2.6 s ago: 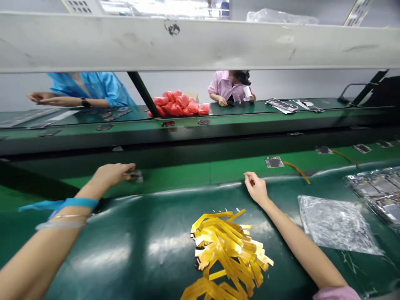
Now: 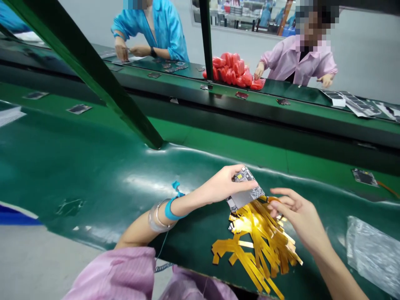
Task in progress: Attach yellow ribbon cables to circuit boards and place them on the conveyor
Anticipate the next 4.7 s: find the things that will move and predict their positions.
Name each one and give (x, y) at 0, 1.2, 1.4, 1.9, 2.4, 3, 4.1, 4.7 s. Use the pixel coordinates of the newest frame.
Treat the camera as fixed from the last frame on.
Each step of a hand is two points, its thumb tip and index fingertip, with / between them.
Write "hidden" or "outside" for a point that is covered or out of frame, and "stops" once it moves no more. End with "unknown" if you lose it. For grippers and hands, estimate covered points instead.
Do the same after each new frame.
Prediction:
small circuit board: (246, 191) (244, 221) (244, 220) (244, 217) (245, 217) (245, 218) (244, 216) (250, 196)
yellow ribbon cable: (270, 199) (268, 222) (268, 222) (268, 219) (269, 219) (269, 220) (265, 217) (276, 194)
left hand: (260, 184)/(248, 185) (263, 228)/(253, 219) (263, 226)/(253, 218) (262, 224)/(253, 216) (262, 224)/(253, 217) (263, 225)/(254, 218) (260, 222)/(253, 217) (255, 174)/(250, 179)
right hand: (269, 202)/(270, 198) (265, 225)/(273, 237) (265, 223)/(273, 235) (264, 222)/(273, 235) (265, 222)/(274, 235) (265, 223)/(272, 235) (258, 222)/(260, 233) (257, 198)/(257, 200)

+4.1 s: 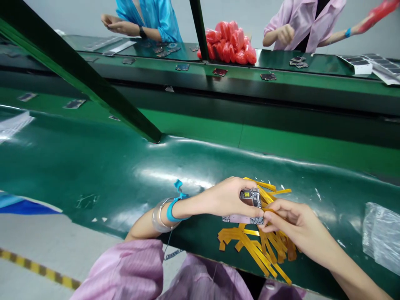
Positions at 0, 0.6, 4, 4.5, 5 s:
small circuit board: (246, 208) (251, 188) hidden (337, 142) (337, 142)
yellow ribbon cable: (269, 210) (273, 184) hidden outside outside
left hand: (264, 215)/(256, 209) (257, 163)/(253, 168) unknown
right hand: (262, 215)/(264, 225) (261, 189)/(261, 191) unknown

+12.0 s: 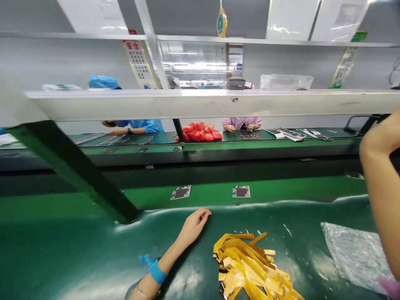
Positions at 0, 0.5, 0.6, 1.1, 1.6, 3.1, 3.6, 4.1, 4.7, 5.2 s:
small circuit board: (181, 193) (181, 193) (181, 193) (195, 193) (200, 192) (237, 224) (225, 227) (222, 236) stops
yellow ribbon cable: hidden hidden hidden hidden hidden (256, 234) (247, 228) (240, 226) (240, 230) (240, 232)
left hand: (208, 213)/(211, 216) (208, 212)/(211, 213) (208, 211)/(211, 213) (193, 195)/(195, 191) (200, 200)/(199, 183) (243, 242)/(233, 242) (245, 230)/(240, 238) (246, 250)/(243, 250) stops

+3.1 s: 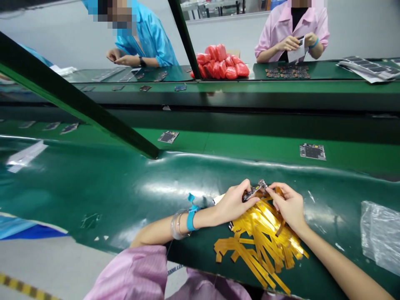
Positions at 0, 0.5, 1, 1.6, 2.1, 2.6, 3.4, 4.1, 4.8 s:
small circuit board: (255, 192) (238, 203) (230, 214) (231, 212) (230, 211) (232, 210) (283, 149) stops
yellow ribbon cable: (279, 208) (272, 206) (260, 203) (259, 207) (258, 207) (256, 206) (305, 167) stops
small circuit board: (168, 137) (168, 137) (168, 137) (168, 137) (168, 137) (168, 137) (168, 137) (214, 142) (216, 144)
left hand: (257, 199)/(247, 197) (263, 194)/(255, 198) (261, 215)/(256, 209) (261, 215)/(259, 209) (262, 216)/(259, 210) (264, 213)/(261, 208) (219, 149)/(218, 143) (215, 148)/(220, 135) (229, 144)/(224, 140)
right hand: (268, 189)/(269, 189) (279, 192)/(276, 205) (263, 207)/(267, 218) (264, 211)/(267, 220) (263, 213)/(266, 222) (263, 206)/(265, 224) (285, 139)/(290, 136) (242, 195)/(240, 197) (223, 200)/(219, 198)

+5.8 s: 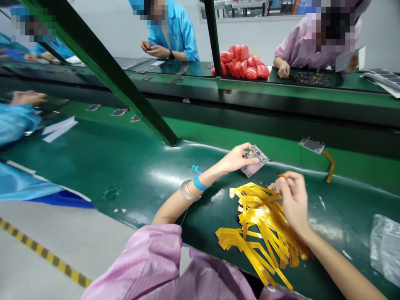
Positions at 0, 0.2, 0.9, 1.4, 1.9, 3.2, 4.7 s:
small circuit board: (254, 162) (266, 180) (265, 191) (259, 196) (257, 199) (289, 132) (310, 133)
yellow ribbon cable: (279, 178) (291, 189) (293, 199) (294, 220) (292, 221) (305, 161) (327, 152)
left hand: (262, 162)/(256, 156) (274, 185)/(268, 176) (284, 190)/(274, 189) (278, 204)/(270, 200) (274, 209)/(271, 205) (256, 160)/(252, 152) (239, 147)/(239, 152)
right hand: (280, 178)/(278, 175) (284, 186)/(286, 184) (282, 200)/(285, 188) (281, 202)/(284, 209) (277, 208)/(282, 215) (298, 136)/(297, 136) unknown

